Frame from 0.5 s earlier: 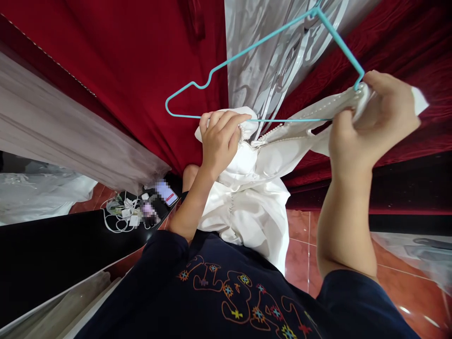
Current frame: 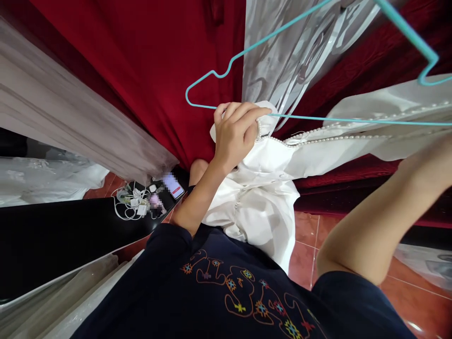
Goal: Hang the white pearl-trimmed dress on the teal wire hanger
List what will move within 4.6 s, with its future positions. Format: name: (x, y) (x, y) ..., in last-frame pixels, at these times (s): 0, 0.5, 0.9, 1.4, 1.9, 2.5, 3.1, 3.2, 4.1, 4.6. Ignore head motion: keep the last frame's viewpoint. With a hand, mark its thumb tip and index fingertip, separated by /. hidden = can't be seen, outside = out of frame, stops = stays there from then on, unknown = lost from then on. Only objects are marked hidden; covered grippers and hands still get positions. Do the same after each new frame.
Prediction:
white pearl-trimmed dress: (260, 181) (257, 183) (257, 183) (250, 177) (258, 182) (268, 183) (271, 177) (272, 176) (268, 181) (268, 178)
teal wire hanger: (332, 42) (319, 55) (332, 45) (338, 29) (349, 23) (346, 14) (343, 12) (340, 14) (347, 15) (344, 12)
left hand: (255, 117)/(269, 114) (257, 118)/(271, 115) (240, 132)/(250, 123) (170, 84)/(157, 84) (291, 99)/(306, 82) (283, 116)/(299, 116) (274, 120)/(300, 116) (273, 120)/(299, 117) (277, 122)/(301, 120) (282, 118)/(298, 116)

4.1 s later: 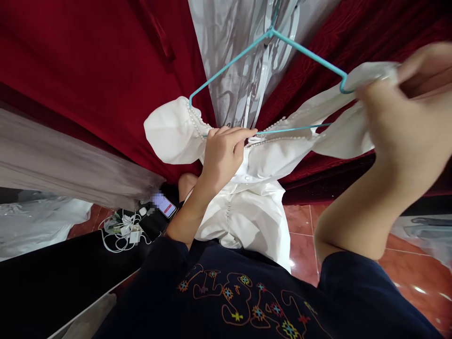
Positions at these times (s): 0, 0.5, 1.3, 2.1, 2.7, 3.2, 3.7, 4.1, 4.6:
white pearl-trimmed dress: (246, 190) (244, 188) (238, 186) (232, 188) (247, 189) (249, 190) (252, 194) (244, 190) (238, 191)
teal wire hanger: (268, 55) (266, 52) (263, 53) (256, 51) (255, 53) (259, 56) (263, 52) stops
left hand: (241, 138)/(259, 133) (244, 134)/(257, 131) (177, 101)/(187, 91) (191, 147)/(196, 136) (215, 136)/(227, 128) (219, 141)/(233, 133) (221, 140)/(236, 132) (221, 146)/(234, 134) (152, 144)/(140, 142)
right hand: (355, 84)/(378, 99) (264, 135)/(262, 127) (251, 133)/(246, 135) (242, 131)/(237, 131) (307, 111)/(375, 57) (433, 54)/outside (438, 184)/(409, 140) (260, 135)/(251, 135) (255, 132)/(253, 134)

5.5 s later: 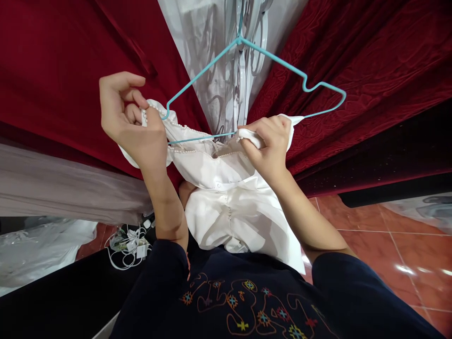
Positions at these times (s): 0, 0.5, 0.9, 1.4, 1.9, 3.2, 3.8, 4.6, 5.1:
white pearl-trimmed dress: (232, 190) (236, 189) (243, 187) (247, 187) (246, 188) (238, 191) (234, 190) (241, 192) (241, 189)
left hand: (148, 111)/(147, 85) (228, 134)/(234, 121) (227, 137)/(241, 134) (226, 138)/(244, 134) (226, 139)/(241, 134) (136, 120)/(138, 100) (174, 166)/(178, 162) (212, 142)/(222, 133) (211, 143)/(225, 132)
right hand: (241, 135)/(239, 135) (244, 135)/(241, 136) (298, 140)/(302, 139) (377, 74)/(406, 79) (304, 92)/(326, 79) (231, 136)/(232, 138) (228, 136)/(229, 138) (287, 108)/(323, 60) (392, 45)/(372, 35)

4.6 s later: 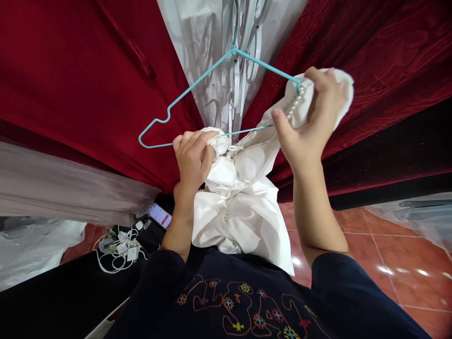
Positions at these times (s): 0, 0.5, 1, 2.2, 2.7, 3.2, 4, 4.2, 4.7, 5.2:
left hand: (208, 143)/(218, 135) (207, 145)/(220, 135) (208, 142)/(224, 133) (124, 129)/(110, 116) (223, 145)/(231, 136) (224, 140)/(233, 135) (222, 143)/(226, 147) (221, 142)/(225, 146) (222, 142)/(225, 145) (222, 141)/(228, 137)
right hand: (278, 114)/(311, 73) (369, 64)/(353, 54) unknown

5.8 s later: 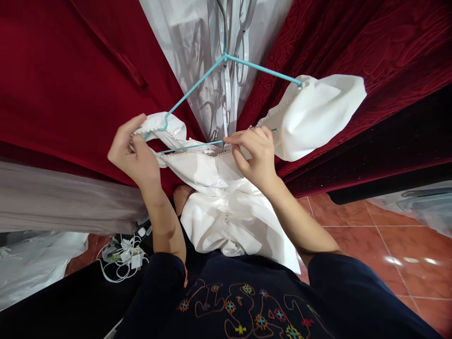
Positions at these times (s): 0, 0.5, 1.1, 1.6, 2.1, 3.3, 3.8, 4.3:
white pearl-trimmed dress: (226, 194) (224, 193) (232, 198) (236, 194) (237, 195) (235, 195) (232, 197) (229, 198)
left hand: (136, 133)/(146, 117) (148, 166)/(146, 157) (200, 153)/(211, 139) (199, 151)/(212, 138) (199, 151)/(213, 138) (206, 154)/(224, 140) (205, 155)/(225, 140) (157, 175)/(159, 170)
right hand: (237, 146)/(224, 144) (231, 147)/(218, 144) (224, 153)/(214, 143) (272, 124)/(296, 89) (295, 106)/(302, 85) (391, 129)/(387, 111) (238, 140)/(230, 140) (235, 140)/(232, 142)

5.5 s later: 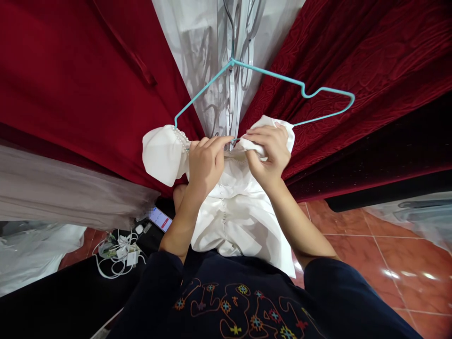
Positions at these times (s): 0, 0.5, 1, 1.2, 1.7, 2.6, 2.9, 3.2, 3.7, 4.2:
teal wire hanger: (234, 78) (234, 77) (233, 78) (233, 77) (232, 76) (228, 77) stops
left hand: (223, 146)/(235, 140) (219, 148)/(238, 141) (219, 149)/(237, 140) (220, 148)/(237, 140) (220, 147)/(235, 139) (150, 130)/(160, 116) (120, 129)/(127, 117) (152, 151)/(154, 146) (193, 143)/(204, 133) (203, 146)/(210, 141)
right hand: (248, 146)/(245, 142) (355, 126)/(376, 123) (368, 80)/(389, 77) (341, 90)/(362, 85) (260, 127)/(263, 124) (231, 142)/(229, 142) (231, 143)/(230, 146) (225, 142)/(224, 144) (228, 144)/(225, 144) (279, 113)/(301, 83)

